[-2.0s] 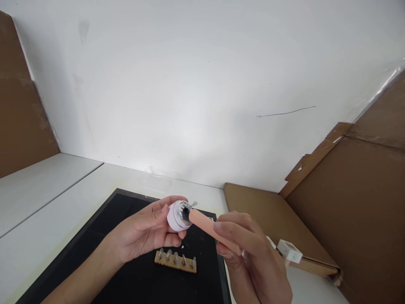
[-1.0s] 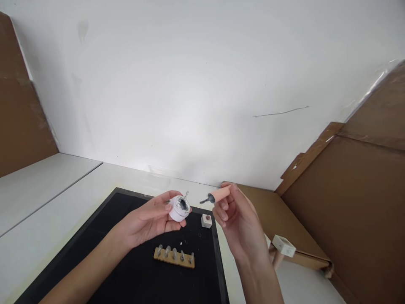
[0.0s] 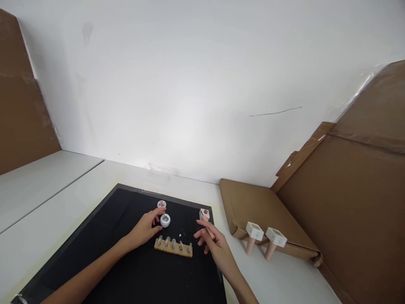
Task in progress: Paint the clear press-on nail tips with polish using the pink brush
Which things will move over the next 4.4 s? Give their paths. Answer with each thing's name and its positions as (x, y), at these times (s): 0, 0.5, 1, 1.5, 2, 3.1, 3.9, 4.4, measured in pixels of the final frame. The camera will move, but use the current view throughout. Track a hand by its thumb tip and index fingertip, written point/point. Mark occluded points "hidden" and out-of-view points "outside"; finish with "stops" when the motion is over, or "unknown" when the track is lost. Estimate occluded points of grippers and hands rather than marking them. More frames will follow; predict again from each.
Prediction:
pink-handled polish brush: (205, 222) (199, 230) (197, 230) (225, 209) (238, 212) (222, 215) (227, 217) (221, 222)
clear nail tip on small metal stand: (160, 241) (160, 238) (156, 226) (174, 194) (191, 209) (191, 210) (188, 204) (189, 204)
left hand: (159, 227)/(166, 211) (155, 248)/(160, 237) (162, 231)/(156, 239) (183, 200)/(183, 202) (196, 218)/(197, 220) (191, 213)/(199, 223) (189, 211)/(191, 220) (189, 211)/(191, 222)
right hand: (201, 226)/(196, 222) (195, 256)/(190, 238) (191, 254)/(189, 243) (228, 218)/(209, 199) (240, 210)/(222, 210) (214, 207)/(213, 214) (217, 219)/(211, 220) (209, 218)/(203, 215)

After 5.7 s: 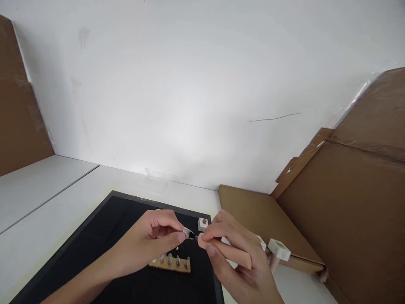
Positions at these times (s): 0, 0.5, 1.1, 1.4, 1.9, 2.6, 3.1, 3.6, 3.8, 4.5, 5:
pink-handled polish brush: (221, 249) (219, 247) (230, 252) (220, 244) (219, 249) (220, 247) (220, 249) (227, 249) (227, 247) (236, 234) (240, 240)
left hand: (187, 233)/(187, 246) (187, 235)/(191, 246) (184, 228)/(193, 238) (183, 229)/(193, 240) (186, 229)/(190, 240) (190, 231)/(191, 246) stops
right hand: (212, 236)/(205, 246) (207, 241)/(197, 239) (216, 246)/(206, 243) (209, 237)/(199, 238) (210, 248)/(198, 242) (210, 243)/(198, 241) (211, 240)/(199, 244) (213, 238)/(205, 247) (213, 240)/(204, 238) (223, 218)/(220, 233) (222, 227)/(218, 236)

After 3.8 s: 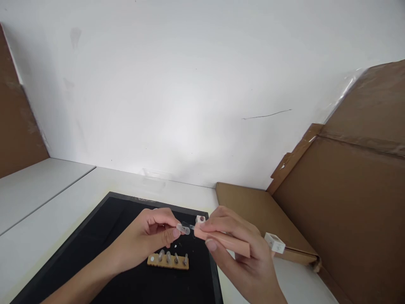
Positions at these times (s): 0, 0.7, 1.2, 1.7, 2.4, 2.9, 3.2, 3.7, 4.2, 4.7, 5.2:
pink-handled polish brush: (220, 239) (229, 227) (232, 232) (220, 241) (229, 222) (223, 221) (224, 221) (226, 227) (224, 223) (236, 221) (237, 234)
left hand: (184, 229)/(186, 243) (183, 227)/(186, 242) (184, 229)/(187, 241) (182, 226)/(184, 239) (181, 223)/(182, 237) (184, 233)/(190, 242) (186, 229)/(192, 237) (185, 229)/(188, 243) stops
right hand: (207, 234)/(197, 231) (217, 212)/(213, 227) (215, 220)/(211, 229) (208, 231)/(204, 244) (219, 206)/(216, 229) (215, 202)/(212, 228) (217, 203)/(213, 230) (215, 214)/(212, 236) (214, 206)/(211, 231) (226, 204)/(218, 219) (219, 223)/(214, 229)

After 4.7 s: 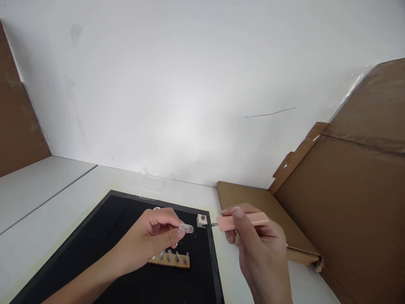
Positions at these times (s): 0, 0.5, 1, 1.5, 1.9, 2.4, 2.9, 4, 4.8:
pink-handled polish brush: (239, 221) (241, 235) (236, 236) (234, 244) (255, 250) (228, 221) (237, 227) (235, 219) (231, 224)
left hand: (186, 229)/(189, 244) (186, 230)/(190, 242) (187, 231)/(190, 243) (187, 231)/(189, 244) (185, 228)/(187, 246) (185, 231)/(188, 244) (186, 223)/(186, 230) (188, 228)/(190, 239) (192, 237)/(194, 247)
right hand: (229, 204)/(221, 219) (222, 224)/(217, 229) (219, 231)/(213, 229) (214, 243)/(209, 229) (242, 234)/(245, 263) (222, 204)/(215, 226) (233, 208)/(218, 225) (229, 204)/(222, 226) (227, 207)/(219, 228)

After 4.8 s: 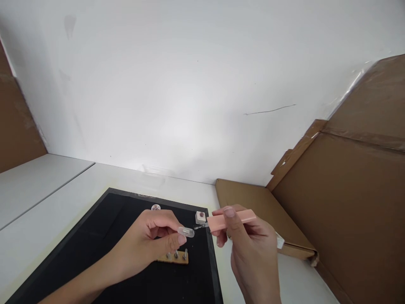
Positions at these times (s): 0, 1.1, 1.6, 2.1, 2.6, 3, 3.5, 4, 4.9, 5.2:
pink-handled polish brush: (228, 220) (209, 229) (205, 231) (208, 230) (209, 229) (214, 209) (221, 229) (218, 247) (211, 242) (223, 217)
clear nail tip on small metal stand: (186, 232) (183, 233) (185, 234) (185, 234) (185, 234) (183, 230) (181, 222) (181, 223) (180, 223) (179, 220)
left hand: (188, 234)/(190, 244) (171, 226)/(187, 227) (173, 227)/(189, 227) (173, 227)/(189, 227) (174, 227)/(189, 226) (172, 224)/(186, 222) (178, 222)/(186, 228) (179, 222)/(187, 228) (180, 225)/(183, 235) (178, 220)/(178, 233)
right hand: (223, 204)/(215, 225) (200, 225)/(186, 223) (202, 227)/(185, 226) (206, 229)/(187, 224) (207, 226)/(189, 221) (211, 210)/(199, 207) (208, 225)/(203, 228) (208, 234)/(195, 234) (202, 236)/(191, 234) (215, 211)/(209, 224)

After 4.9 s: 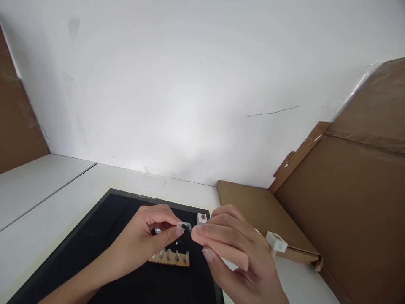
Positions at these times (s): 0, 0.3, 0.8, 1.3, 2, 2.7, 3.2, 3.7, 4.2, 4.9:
pink-handled polish brush: (217, 247) (229, 221) (215, 249) (212, 244) (221, 238) (235, 242) (221, 240) (229, 245) (231, 238) (228, 237)
clear nail tip on small metal stand: (184, 226) (183, 222) (183, 222) (185, 223) (187, 232) (189, 239) (191, 240) (189, 242) (190, 243) (190, 235)
left hand: (184, 228)/(187, 238) (182, 223)/(181, 236) (181, 223)/(181, 234) (181, 225)/(182, 237) (185, 228)/(193, 238) (179, 229)/(194, 231) (178, 229)/(194, 233) (178, 230)/(195, 233) (176, 230)/(195, 233) (181, 228)/(193, 231)
right hand: (207, 240)/(197, 238) (221, 215)/(215, 228) (205, 239)/(192, 230) (204, 235)/(195, 240) (211, 230)/(203, 237) (215, 235)/(213, 246) (210, 236)/(203, 238) (214, 236)/(206, 234) (215, 231)/(208, 235) (215, 232)/(207, 226)

